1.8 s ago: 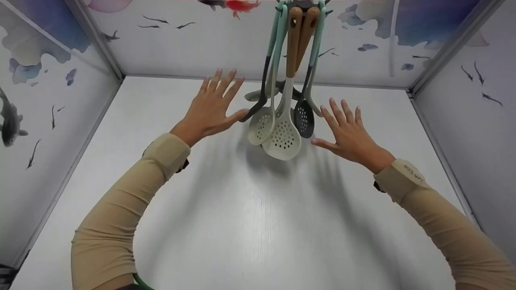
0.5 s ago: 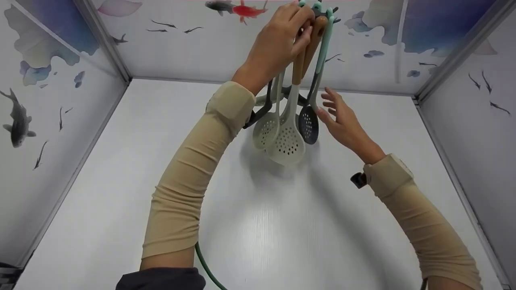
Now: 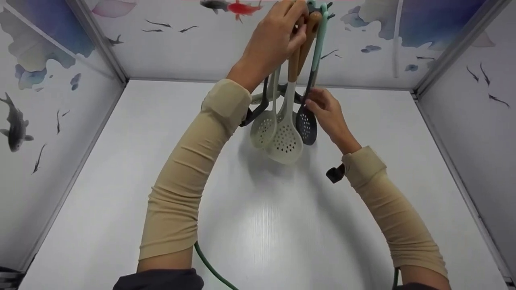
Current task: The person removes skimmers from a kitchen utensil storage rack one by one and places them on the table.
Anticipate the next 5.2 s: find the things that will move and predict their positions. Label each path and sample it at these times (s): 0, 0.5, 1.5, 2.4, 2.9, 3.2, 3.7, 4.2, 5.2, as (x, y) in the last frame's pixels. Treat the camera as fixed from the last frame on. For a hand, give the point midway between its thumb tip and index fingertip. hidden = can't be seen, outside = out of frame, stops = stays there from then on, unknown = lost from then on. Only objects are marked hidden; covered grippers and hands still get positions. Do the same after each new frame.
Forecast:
black skimmer with mint handle: (309, 95) (315, 101) (335, 105) (333, 144) stops
white skimmer with wooden handle: (301, 64) (301, 64) (301, 64) (301, 64) (301, 64) (301, 64) (301, 64) (301, 64) (305, 83)
right hand: (310, 97) (314, 109) (333, 113) (336, 145) (332, 153) (330, 152) (322, 134) (303, 94) (301, 100)

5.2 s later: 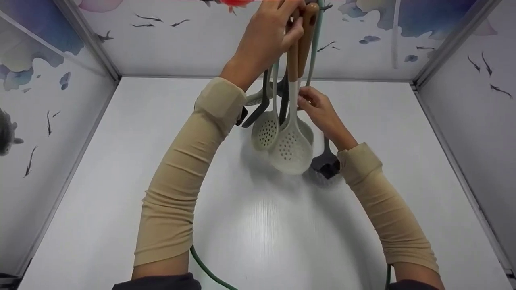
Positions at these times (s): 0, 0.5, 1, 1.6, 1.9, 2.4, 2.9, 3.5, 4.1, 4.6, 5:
white skimmer with wooden handle: (300, 80) (305, 89) (331, 99) (379, 108) (373, 129) (360, 137) (354, 142) (355, 144) (352, 113) stops
beige skimmer with mint handle: (310, 75) (310, 75) (310, 75) (310, 75) (310, 75) (310, 75) (310, 75) (310, 75) (310, 75) (310, 75) (306, 86)
right hand: (298, 96) (305, 96) (332, 102) (379, 108) (378, 124) (360, 136) (352, 142) (351, 140) (322, 90) (311, 76) (308, 90)

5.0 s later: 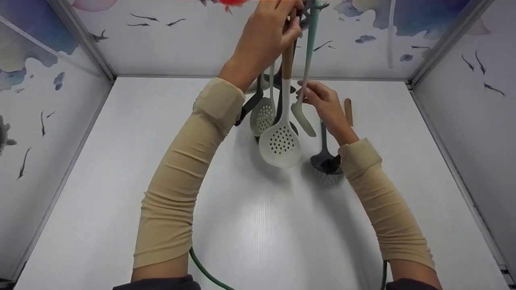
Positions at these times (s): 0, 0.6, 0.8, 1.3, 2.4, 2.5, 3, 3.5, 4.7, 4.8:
beige skimmer with mint handle: (304, 84) (310, 85) (312, 85) (329, 85) (385, 137) (386, 139) (387, 148) (387, 148) (392, 148) (392, 148)
right hand: (305, 88) (309, 92) (312, 91) (328, 92) (385, 139) (386, 142) (386, 147) (385, 143) (301, 64) (300, 59)

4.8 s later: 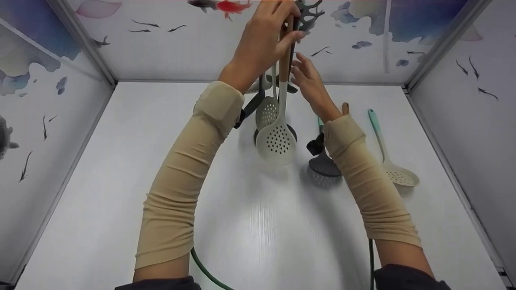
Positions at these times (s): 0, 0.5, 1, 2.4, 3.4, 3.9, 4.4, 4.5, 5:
black skimmer with mint handle: (291, 87) (290, 86) (299, 74) (384, 100) (418, 138) (422, 146) (414, 148) stops
right hand: (297, 63) (292, 64) (300, 76) (382, 100) (416, 142) (419, 148) (409, 157) (410, 158) (395, 135)

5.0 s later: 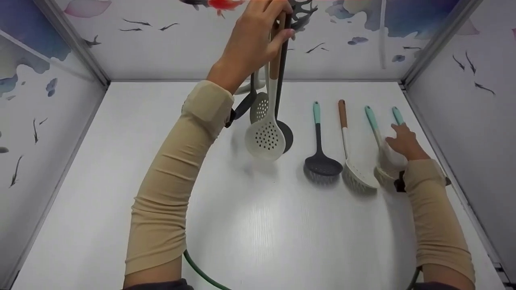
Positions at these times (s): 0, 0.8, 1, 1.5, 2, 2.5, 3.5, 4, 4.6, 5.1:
white skimmer with wooden handle: (272, 99) (272, 99) (272, 99) (272, 99) (272, 99) (272, 96) (272, 96) (262, 101) (227, 115) (231, 129)
left hand: (295, 25) (294, 24) (295, 23) (294, 21) (277, 42) (274, 95) (279, 103) (266, 107) (233, 120) (234, 135)
right hand: (392, 132) (322, 34) (303, 8) (293, 7) (298, 7) stops

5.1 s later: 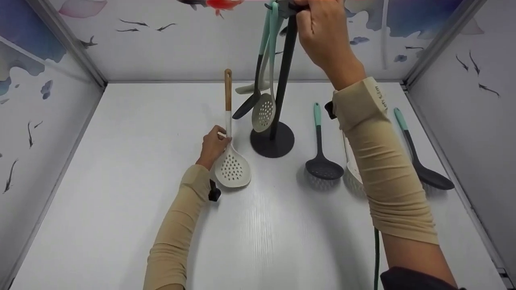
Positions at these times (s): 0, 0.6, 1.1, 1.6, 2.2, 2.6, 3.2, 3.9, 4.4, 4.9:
beige skimmer with mint handle: (272, 84) (272, 84) (272, 84) (272, 84) (279, 92) (277, 96) (263, 95) (219, 104) (194, 121) (199, 137)
left hand: (233, 137) (235, 148) (228, 108) (272, 88) (283, 100) (282, 105) (269, 103) (226, 108) (200, 119) (203, 137)

